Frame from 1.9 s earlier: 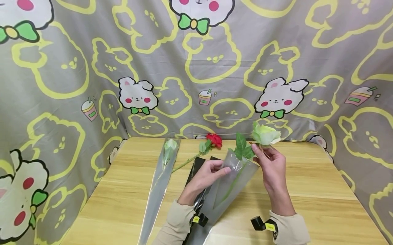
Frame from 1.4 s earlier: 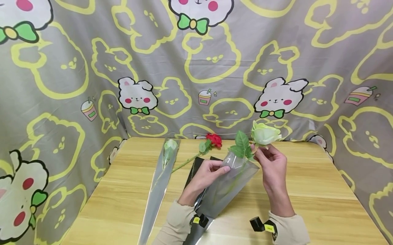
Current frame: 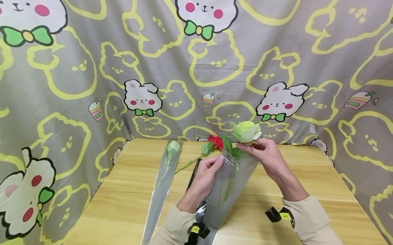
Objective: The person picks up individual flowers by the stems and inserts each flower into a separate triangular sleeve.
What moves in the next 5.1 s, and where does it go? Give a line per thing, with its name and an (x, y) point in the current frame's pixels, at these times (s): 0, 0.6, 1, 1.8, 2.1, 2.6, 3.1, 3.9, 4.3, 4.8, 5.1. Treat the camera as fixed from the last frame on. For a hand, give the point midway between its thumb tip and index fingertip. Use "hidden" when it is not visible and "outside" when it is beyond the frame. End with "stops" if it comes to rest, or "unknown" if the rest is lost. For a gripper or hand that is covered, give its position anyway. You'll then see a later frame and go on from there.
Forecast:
light green rose: (238, 152) (241, 152) (234, 157) (231, 161) (230, 159) (229, 142) (229, 139) (230, 121) (225, 116) (217, 115) (220, 117)
gray translucent triangular sleeve: (226, 191) (226, 191) (224, 191) (221, 191) (222, 188) (217, 175) (224, 176) (225, 157) (222, 158) (218, 154) (220, 154)
left hand: (226, 160) (224, 162) (224, 159) (223, 154) (221, 151) (213, 137) (214, 137) (214, 116) (207, 110) (199, 110) (204, 113)
right hand: (238, 144) (242, 144) (237, 151) (240, 157) (244, 151) (246, 146) (249, 141) (251, 119) (235, 140) (217, 163) (219, 163)

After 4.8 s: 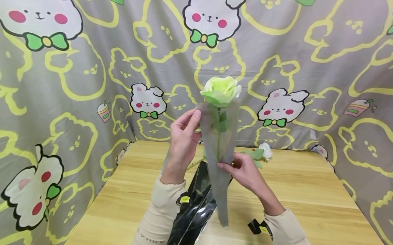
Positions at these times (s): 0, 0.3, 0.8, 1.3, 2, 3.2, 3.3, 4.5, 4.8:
light green rose: (220, 117) (223, 118) (224, 120) (229, 125) (226, 124) stops
gray translucent triangular sleeve: (220, 154) (222, 154) (225, 154) (225, 160) (224, 160) (221, 157) (222, 156) (227, 159) (221, 154)
left hand: (203, 111) (208, 114) (210, 115) (213, 118) (214, 113) (211, 112) (211, 112) (217, 115) (215, 113)
right hand: (219, 164) (221, 164) (227, 158) (248, 121) (244, 118) (250, 115) (251, 115) (247, 113) (246, 114)

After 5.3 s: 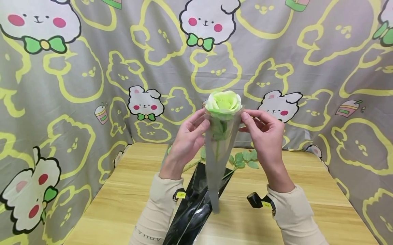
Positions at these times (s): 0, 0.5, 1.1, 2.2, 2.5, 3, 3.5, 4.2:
light green rose: (221, 127) (222, 126) (218, 126) (213, 121) (213, 120) (220, 132) (223, 131) (223, 135)
gray translucent triangular sleeve: (217, 153) (221, 154) (213, 152) (219, 152) (219, 149) (214, 161) (222, 158) (222, 168)
left hand: (212, 115) (211, 112) (203, 113) (191, 106) (191, 105) (205, 114) (204, 114) (210, 118)
right hand: (243, 114) (244, 111) (241, 113) (223, 162) (219, 168) (235, 128) (238, 123) (234, 128)

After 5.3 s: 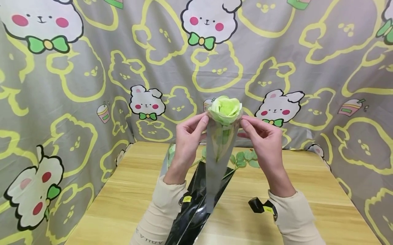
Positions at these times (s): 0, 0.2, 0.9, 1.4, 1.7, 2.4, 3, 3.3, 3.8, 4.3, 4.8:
gray translucent triangular sleeve: (217, 158) (212, 153) (215, 154) (223, 155) (218, 154) (221, 147) (222, 147) (222, 149) (219, 150) (220, 147) (221, 140)
left hand: (208, 115) (207, 114) (208, 112) (211, 114) (208, 111) (209, 106) (212, 105) (217, 106) (210, 103) (211, 101) (213, 88)
right hand: (242, 120) (243, 120) (240, 118) (240, 119) (243, 116) (242, 113) (242, 112) (237, 113) (244, 113) (242, 110) (241, 99)

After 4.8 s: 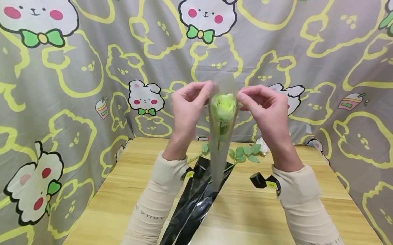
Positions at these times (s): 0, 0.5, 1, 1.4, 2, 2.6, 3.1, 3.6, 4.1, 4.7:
light green rose: (223, 127) (226, 122) (217, 120) (176, 122) (146, 152) (151, 159) (145, 158) stops
gray translucent triangular sleeve: (220, 136) (228, 128) (214, 135) (177, 143) (141, 180) (140, 184) (135, 186) stops
white rose: (243, 155) (243, 155) (243, 155) (243, 155) (243, 155) (237, 154) (231, 155) (237, 158) (246, 158) (248, 146)
black glossy triangular sleeve: (193, 187) (193, 187) (193, 187) (193, 187) (193, 187) (193, 187) (193, 187) (193, 186) (192, 181) (197, 176)
left hand: (211, 83) (211, 99) (215, 138) (177, 136) (144, 160) (145, 166) (177, 166) (197, 177) (197, 169) (202, 151)
right hand: (241, 94) (237, 80) (238, 82) (241, 120) (245, 159) (246, 156) (243, 157) (247, 160) (254, 157) (260, 142)

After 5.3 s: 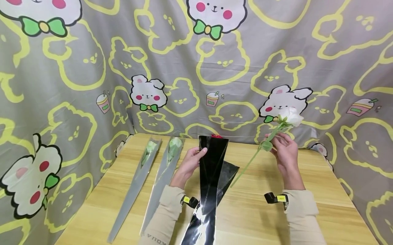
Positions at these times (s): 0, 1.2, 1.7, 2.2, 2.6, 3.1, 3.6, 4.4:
white rose: (266, 143) (268, 112) (251, 118) (238, 125) (230, 130) (232, 127) (231, 133) (231, 131)
black glossy triangular sleeve: (210, 180) (210, 181) (213, 183) (216, 184) (217, 187) (215, 186) (215, 185) (215, 180)
left hand: (208, 151) (215, 154) (220, 157) (223, 162) (224, 166) (224, 161) (225, 156) (219, 156)
right hand: (272, 134) (282, 102) (254, 111) (238, 120) (230, 128) (238, 123) (236, 127) (237, 123)

